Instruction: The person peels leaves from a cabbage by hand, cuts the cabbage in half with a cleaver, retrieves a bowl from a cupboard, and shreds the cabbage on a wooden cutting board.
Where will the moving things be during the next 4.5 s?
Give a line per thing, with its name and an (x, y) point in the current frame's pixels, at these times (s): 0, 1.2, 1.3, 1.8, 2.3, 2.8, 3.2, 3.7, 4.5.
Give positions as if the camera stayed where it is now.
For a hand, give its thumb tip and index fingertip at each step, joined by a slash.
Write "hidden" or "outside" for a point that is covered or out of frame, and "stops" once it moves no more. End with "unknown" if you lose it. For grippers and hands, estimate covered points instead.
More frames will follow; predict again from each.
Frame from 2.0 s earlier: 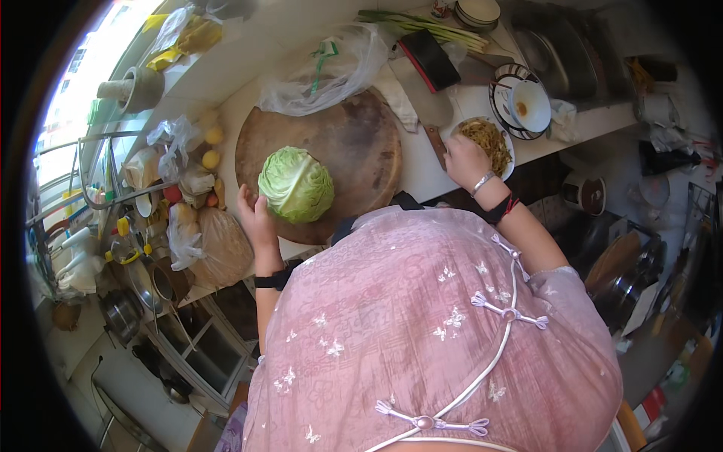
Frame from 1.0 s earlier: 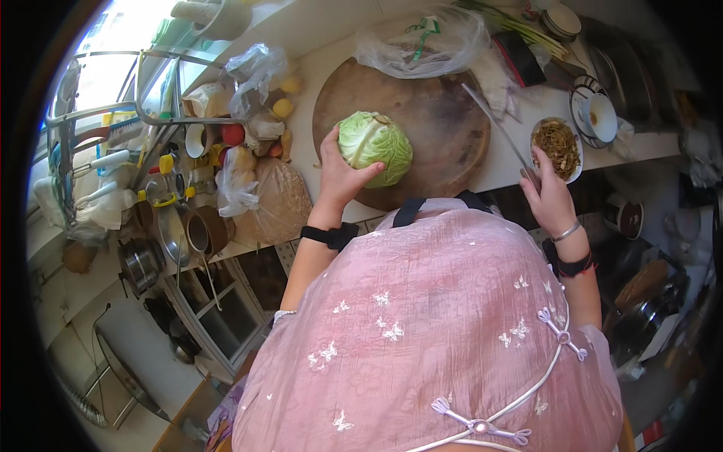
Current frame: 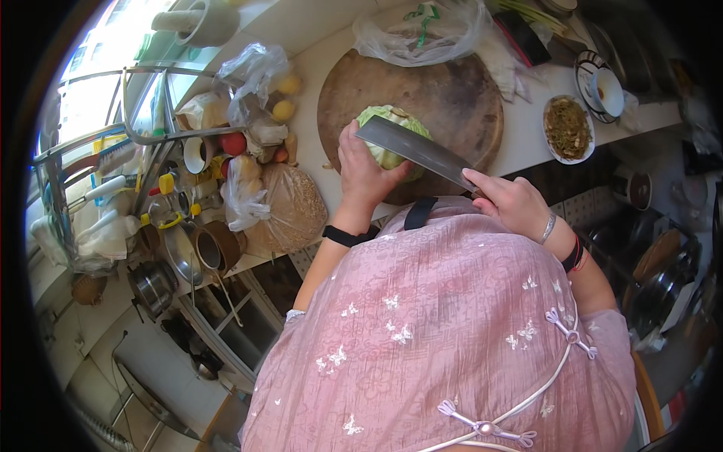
green cabbage head: (393, 140) (397, 143) (394, 146) (392, 158) (387, 169) (387, 171) (385, 169) (384, 164) (381, 160)
cleaver with wooden handle: (420, 151) (471, 113) (477, 112) (454, 105) stops
cabbage stem piece: (398, 113) (424, 104) (403, 113) (399, 138) (394, 159) (397, 164) (406, 137) (425, 117) (440, 6)
left hand: (406, 163)/(361, 121) (405, 172)/(355, 127) (405, 174)/(351, 131) (400, 186)/(352, 151) (398, 204)/(352, 171) (397, 203)/(353, 170) (391, 192)/(338, 166) (382, 185)/(339, 161) (378, 180)/(339, 157)
right hand: (474, 203)/(466, 170) (509, 167)/(498, 154) (509, 162)/(503, 143) (480, 146)/(480, 119) (406, 170)/(398, 136) (411, 165)/(409, 144) (413, 149)/(415, 137) (422, 109)/(418, 120) (451, 18)/(452, 9)

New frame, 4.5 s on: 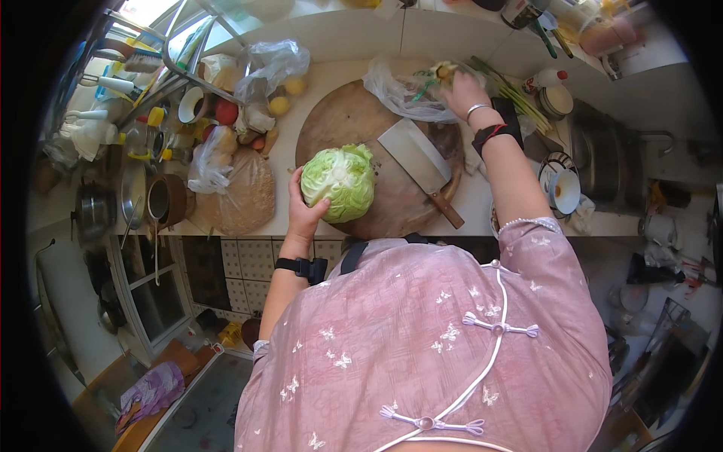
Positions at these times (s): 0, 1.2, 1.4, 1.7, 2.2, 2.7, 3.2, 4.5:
green cabbage head: (338, 184) (339, 195) (337, 198) (343, 197) (345, 205) (337, 195) (341, 199) (350, 201)
cabbage stem piece: (445, 73) (428, 82) stops
left hand: (328, 200)/(304, 168) (333, 223)/(305, 184) (332, 227)/(304, 187) (334, 230)/(309, 188) (332, 234)/(305, 193) (322, 211)/(304, 192) (328, 217)/(305, 194) (353, 221)/(316, 191)
right hand: (449, 87)/(454, 80) (363, 170)/(360, 165) (373, 134)/(370, 133) (435, 85)/(434, 74) (367, 194)/(364, 177) (379, 176)/(376, 174) (433, 91)/(436, 81) (378, 177)/(380, 176)

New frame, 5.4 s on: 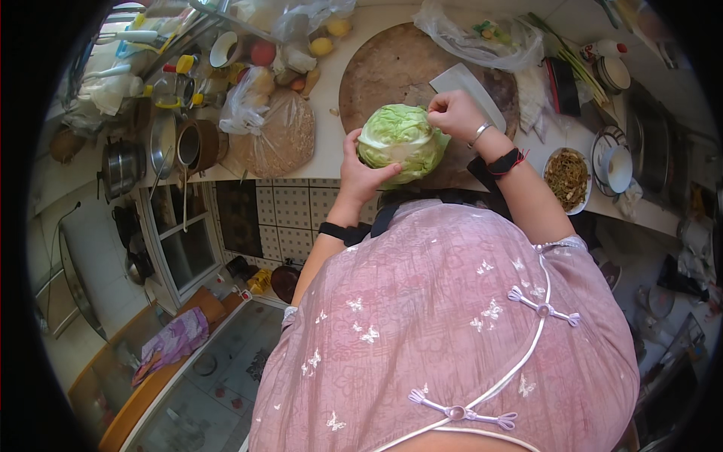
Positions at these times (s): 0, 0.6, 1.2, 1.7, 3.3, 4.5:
right hand: (432, 115)/(430, 114) (425, 132)/(432, 131) (430, 126)/(433, 126) (435, 111)/(432, 114) (417, 115)/(415, 112) (429, 125)/(424, 118)

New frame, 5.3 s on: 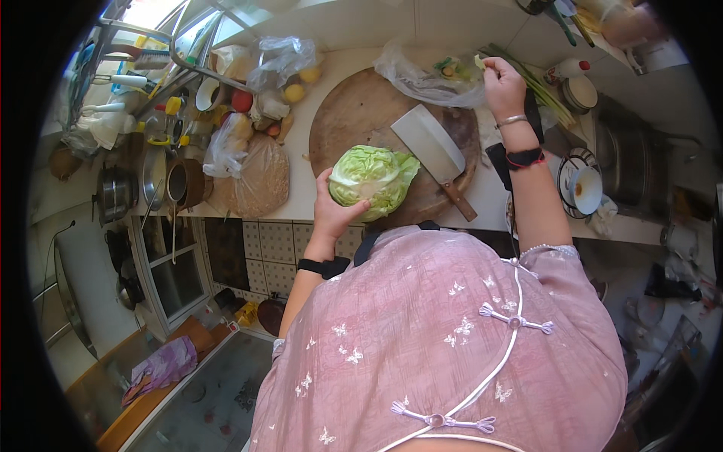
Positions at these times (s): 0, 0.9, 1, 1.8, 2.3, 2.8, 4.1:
green cabbage head: (371, 182) (360, 177) (358, 177) (358, 173) (361, 166) (306, 152) (310, 151)
large loose cabbage leaf: hidden hidden hidden hidden hidden (344, 115) (404, 111)
left hand: (369, 202)/(333, 169) (343, 196)/(325, 163) (340, 194)/(324, 162) (337, 187)/(333, 162) (338, 176)/(336, 163) (285, 181)/(317, 137) (258, 180)/(297, 129)
right hand: (485, 68)/(479, 64) (468, 56)/(464, 51) (471, 56)/(468, 51) (478, 60)/(477, 57) (383, 141)/(392, 161) (322, 165)/(316, 118) (427, 61)/(422, 68)

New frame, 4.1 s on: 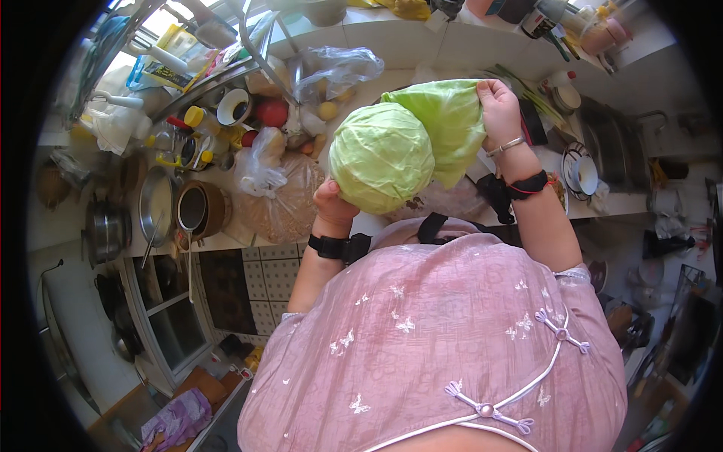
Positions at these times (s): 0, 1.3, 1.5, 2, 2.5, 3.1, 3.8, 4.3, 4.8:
green cabbage head: (381, 157) (332, 163) (333, 164) (341, 168) (360, 166) (482, 114) (432, 149) (455, 124) (432, 125)
large loose cabbage leaf: (450, 122) (590, 212) (591, 201) (587, 174) (654, 168) hidden hidden hidden hidden
left hand: (332, 185)/(356, 139) (296, 191)/(319, 167) (297, 199)/(318, 174) (319, 185)/(336, 161) (337, 179)/(354, 155) (470, 143)/(433, 92) (366, 171)/(397, 130) (396, 174)/(385, 116) (426, 177)/(393, 121)
right hand: (476, 79)/(470, 84) (603, 211)/(606, 201) (610, 207)/(613, 196) (615, 176)/(617, 167) (617, 181)/(619, 180) (528, 131)/(489, 102) (479, 198)/(467, 90) (495, 155)/(490, 75) (455, 169)/(484, 100)

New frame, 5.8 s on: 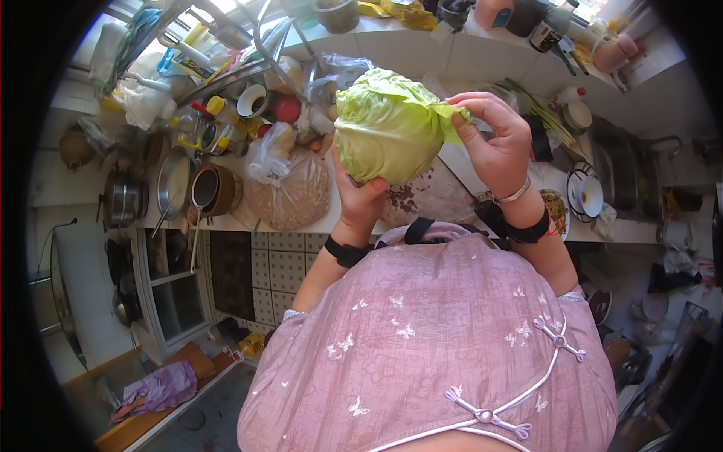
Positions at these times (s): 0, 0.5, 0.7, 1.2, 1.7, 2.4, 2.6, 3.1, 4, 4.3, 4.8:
green cabbage head: (390, 127) (384, 118) (386, 108) (404, 120) (400, 117) (401, 132) (405, 135) (392, 144) (405, 164) (407, 164) (408, 171)
left hand: (381, 182)/(349, 126) (347, 151)/(372, 115) (357, 145)/(377, 110) (371, 141)/(393, 109) (376, 143)/(377, 110) (357, 140)/(389, 117) (360, 141)/(396, 122) (345, 160)/(374, 129) (381, 182)/(366, 131) (371, 176)/(382, 136) (369, 196)/(380, 141)
right hand: (455, 114)/(455, 98) (461, 106)/(482, 90) (403, 148)/(436, 102) (421, 154)/(436, 108) (444, 141)/(453, 130) (478, 82)/(480, 79) (477, 68)/(477, 63) (487, 113)/(496, 89) (464, 124)/(465, 120) (438, 163)/(442, 130) (445, 187)/(451, 147)

